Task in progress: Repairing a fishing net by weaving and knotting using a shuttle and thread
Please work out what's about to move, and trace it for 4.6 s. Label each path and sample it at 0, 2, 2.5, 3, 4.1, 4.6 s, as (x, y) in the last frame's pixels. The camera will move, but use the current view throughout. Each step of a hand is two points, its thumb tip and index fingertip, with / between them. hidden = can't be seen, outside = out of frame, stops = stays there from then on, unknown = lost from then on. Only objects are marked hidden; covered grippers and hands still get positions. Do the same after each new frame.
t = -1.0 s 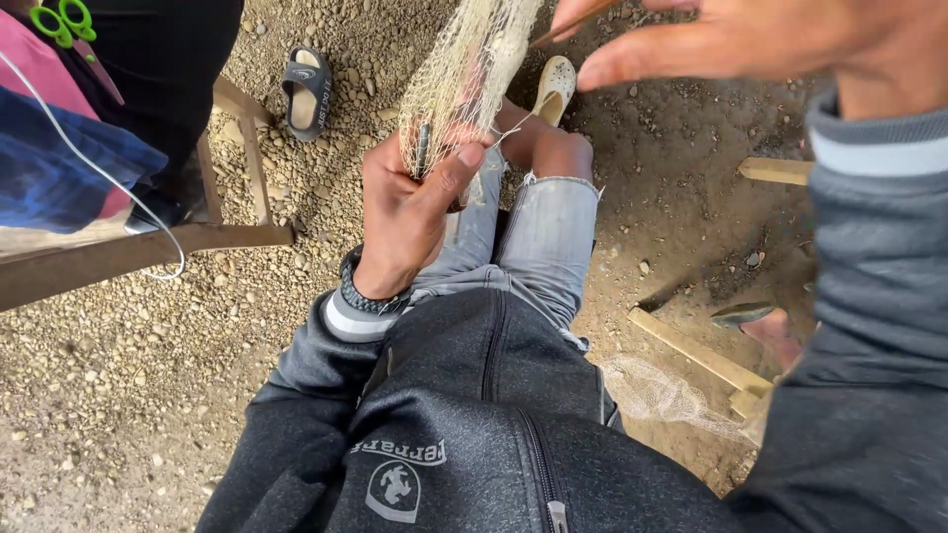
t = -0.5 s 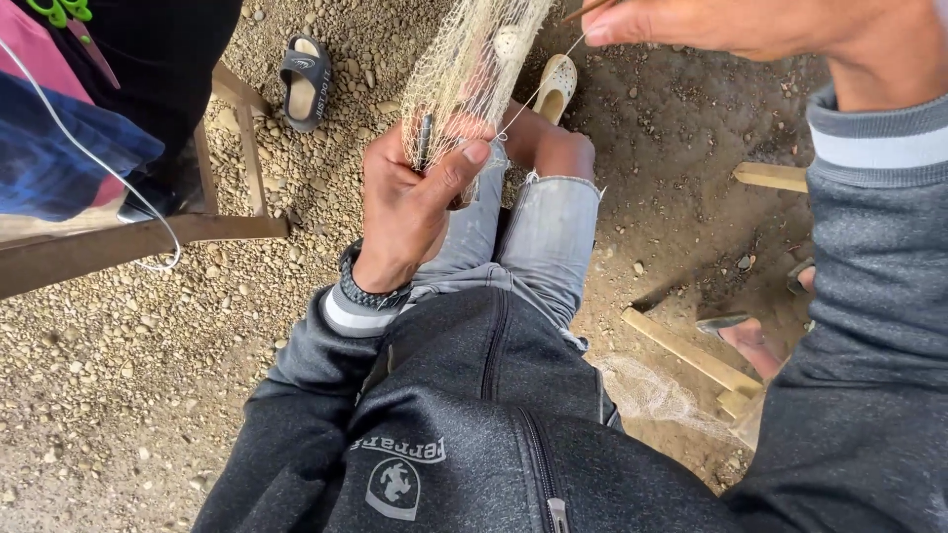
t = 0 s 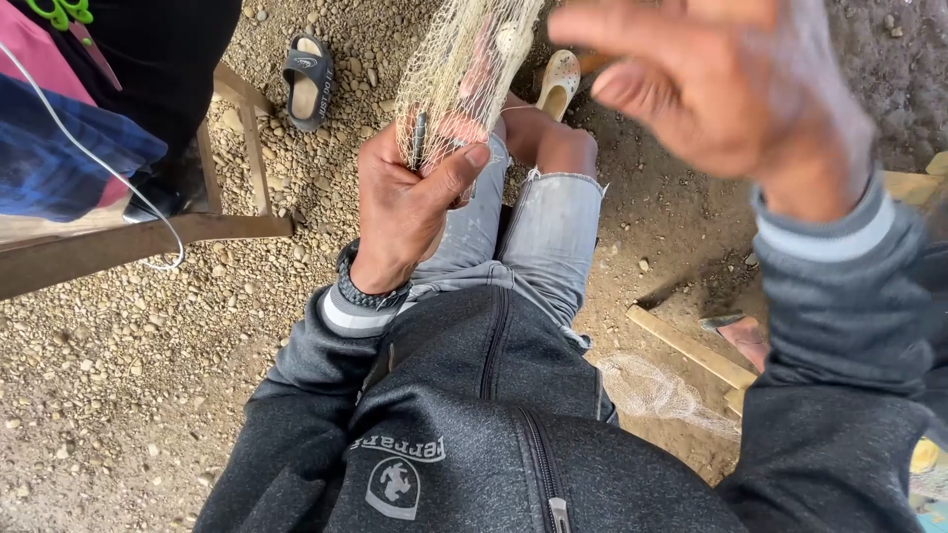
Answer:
cream mesh fishing net: (459, 81) (470, 77) (460, 72) (435, 78) (482, 91) (456, 71)
wooden netting shuttle with thread: hidden hidden hidden hidden (523, 470) (506, 136)
left hand: (485, 147)/(470, 160) (493, 127)/(482, 131) (458, 132)/(425, 100) (448, 133)/(440, 129) (506, 214)/(468, 189) (430, 136)/(430, 168)

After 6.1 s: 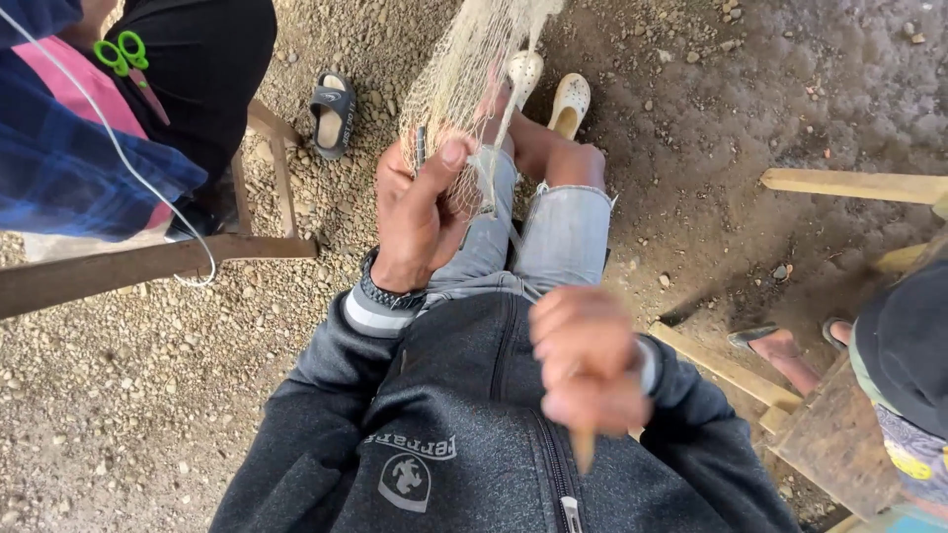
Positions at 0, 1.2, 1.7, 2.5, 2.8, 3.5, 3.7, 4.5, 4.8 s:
cream mesh fishing net: (467, 89) (442, 70) (436, 62) (442, 66) (439, 67) (449, 75) stops
wooden netting shuttle with thread: (584, 437) (562, 119) (481, 128) (488, 128) (485, 129) (528, 101) (518, 109) (477, 149) (475, 153)
left hand: (460, 141)/(457, 168) (430, 143)/(423, 140) (423, 147)/(410, 142) (431, 144)/(424, 144) (428, 150)/(425, 147) (445, 156)/(439, 150) (443, 154)/(437, 146) (437, 157)/(433, 152) (436, 159)/(427, 152)
right hand: (546, 368)/(545, 349) (574, 121)/(552, 118) (499, 115)/(485, 117) (505, 117)/(493, 118) (498, 119)/(489, 121) (479, 136)/(475, 139) (473, 140)/(465, 144) (473, 152)/(454, 153) (478, 149)/(455, 156)

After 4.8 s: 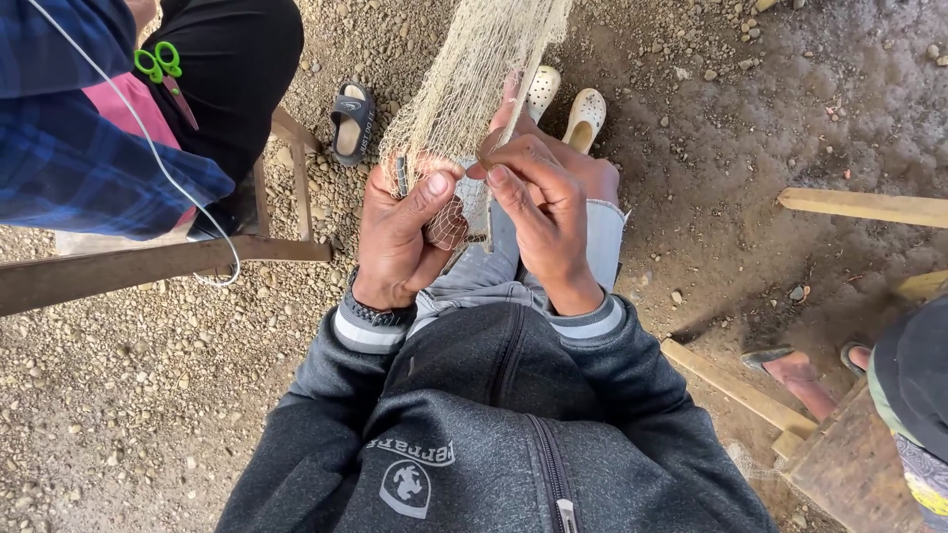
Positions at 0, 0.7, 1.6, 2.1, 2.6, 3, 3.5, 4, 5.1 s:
cream mesh fishing net: (468, 92) (483, 83) (502, 117) (501, 75) (500, 89) (496, 75) (490, 59) (487, 61) (490, 96)
wooden netting shuttle with thread: (489, 167) (465, 168) hidden hidden hidden (577, 176) (585, 205) (599, 195) (718, 237)
left hand: (451, 172)/(442, 166) (465, 178)/(467, 165) (479, 175)/(469, 176) (508, 163)/(500, 154) (490, 154)/(505, 178) (477, 125)/(503, 126) (449, 85)/(469, 70) (516, 130)/(454, 87) (462, 134)/(483, 136)
right hand: (491, 164)/(470, 170) (477, 164)/(472, 138) (661, 279)/(641, 273) (615, 255)/(591, 245) (568, 164)/(557, 169) (586, 185)/(551, 136) (646, 326)/(632, 272) (573, 210)/(548, 187) (676, 200)/(665, 213)

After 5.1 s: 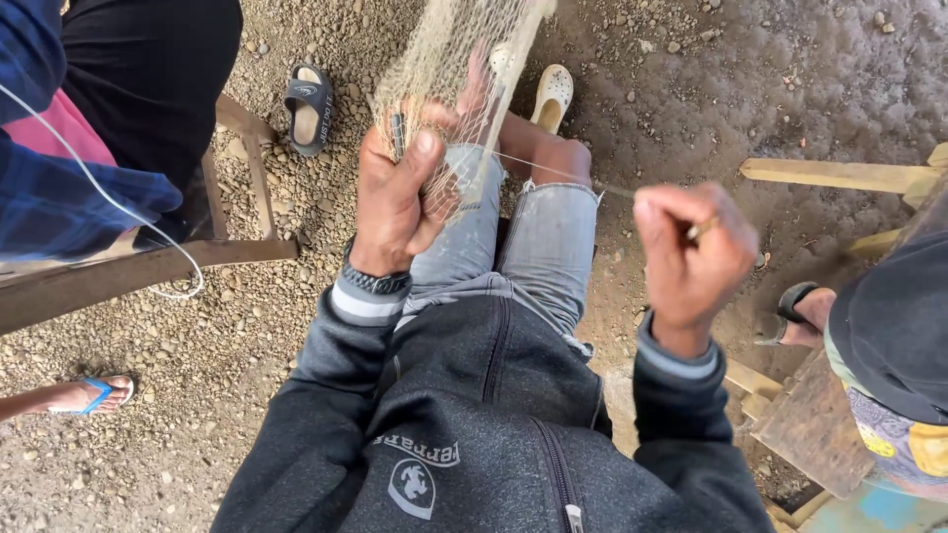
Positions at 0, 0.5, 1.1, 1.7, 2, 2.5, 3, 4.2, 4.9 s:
cream mesh fishing net: (456, 86) (476, 102) (505, 87) (503, 98) (514, 82) (495, 95) (494, 96) (415, 84) (429, 73)
wooden netting shuttle with thread: (701, 228) (739, 236) (649, 200) (540, 156) (503, 168) (690, 246) (546, 363) (453, 149) (454, 158)
left hand: (428, 131)/(450, 130) (481, 182)/(478, 166) (514, 170)/(504, 153) (503, 177)/(509, 121) (522, 174)/(499, 89) (514, 167)/(508, 162) (497, 164)/(500, 152) (395, 107)/(415, 142) (437, 131)/(449, 136)
right hand: (657, 191)/(646, 204) (690, 197)/(680, 206) (556, 231)/(543, 229) (566, 164)/(566, 143) (504, 180)/(496, 172) (681, 252)/(696, 214) (538, 322)/(513, 308) (467, 134)/(476, 121) (464, 180)/(459, 142)

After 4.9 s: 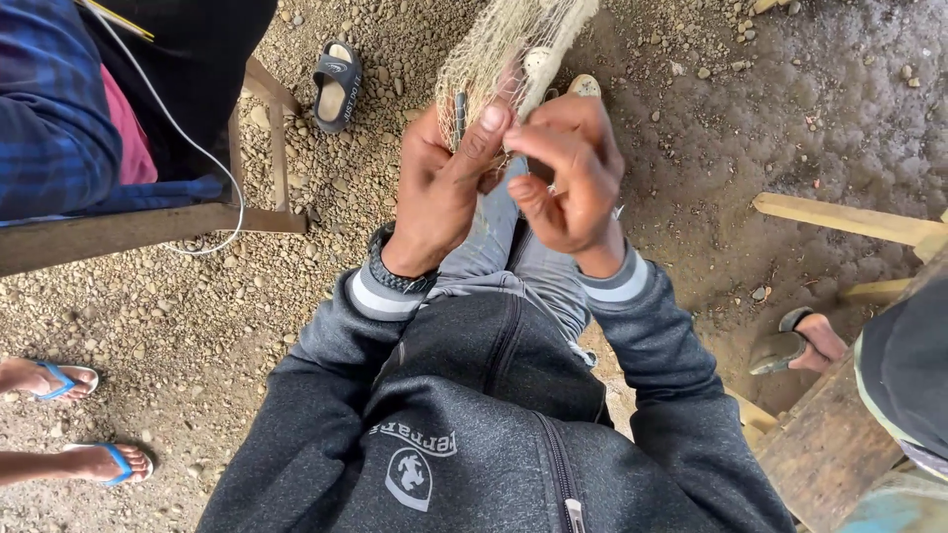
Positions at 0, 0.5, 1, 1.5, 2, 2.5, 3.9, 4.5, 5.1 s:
cream mesh fishing net: (501, 67) (474, 75) (488, 90) (510, 76) (559, 89) (553, 92) (556, 79) (546, 77) (553, 81)
wooden netting shuttle with thread: (511, 154) (851, 64) (795, 63) (733, 61) (665, 59) (581, 145) (533, 161) (600, 163) (647, 140)
left hand: (499, 125)/(509, 131) (464, 118)/(468, 150) (503, 166)/(494, 144) (516, 152)/(514, 128) (550, 165)/(516, 180) (544, 166)/(547, 145) (551, 168)/(554, 160) (555, 156)/(556, 124) (567, 147)/(560, 127)
right hand: (519, 177)/(517, 138) outside/(942, 52) unknown

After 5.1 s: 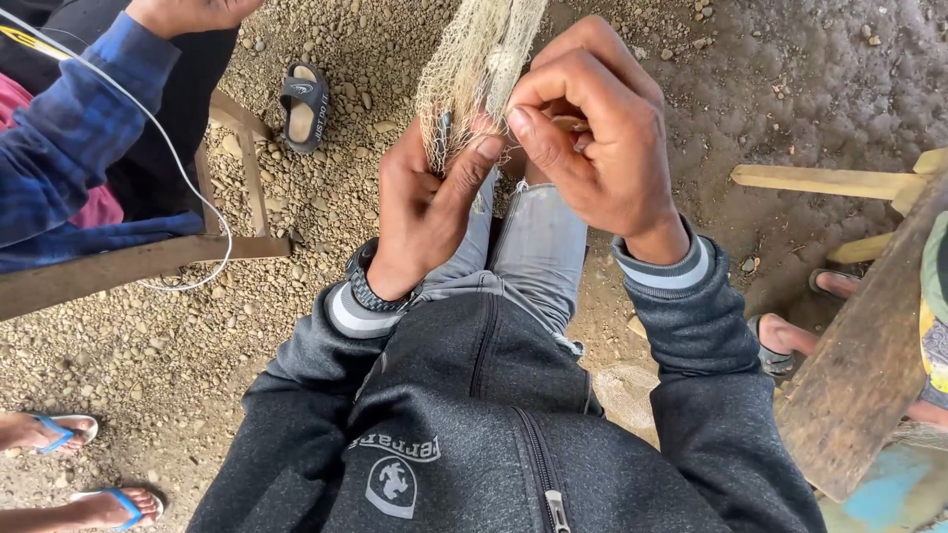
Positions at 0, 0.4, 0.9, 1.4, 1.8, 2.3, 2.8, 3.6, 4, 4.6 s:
cream mesh fishing net: (474, 77) (472, 76) (470, 77) (487, 92) (469, 103) (421, 90) (389, 83) (437, 79) (468, 99) (475, 103)
wooden netting shuttle with thread: (563, 123) (580, 101) (567, 119) (539, 370) (511, 370) (461, 370) (439, 157) (465, 161) (548, 205) (652, 259)
left hand: (497, 140)/(490, 121) (494, 137)/(488, 134) (482, 131)/(478, 132) (489, 166)/(483, 179) (471, 186)/(473, 179) (420, 176)/(417, 192) (374, 150)/(377, 156) (430, 173)/(432, 174) (455, 182)/(435, 210) (479, 195)/(455, 193)
right hand: (512, 101)/(518, 111) (542, 84)/(540, 99) (536, 103)/(533, 107) (525, 301)/(496, 279) (555, 303)/(528, 282) (491, 372)/(437, 274) (467, 141)/(463, 152) (434, 193)/(448, 180) (693, 367)/(703, 341) (599, 225)/(595, 232)

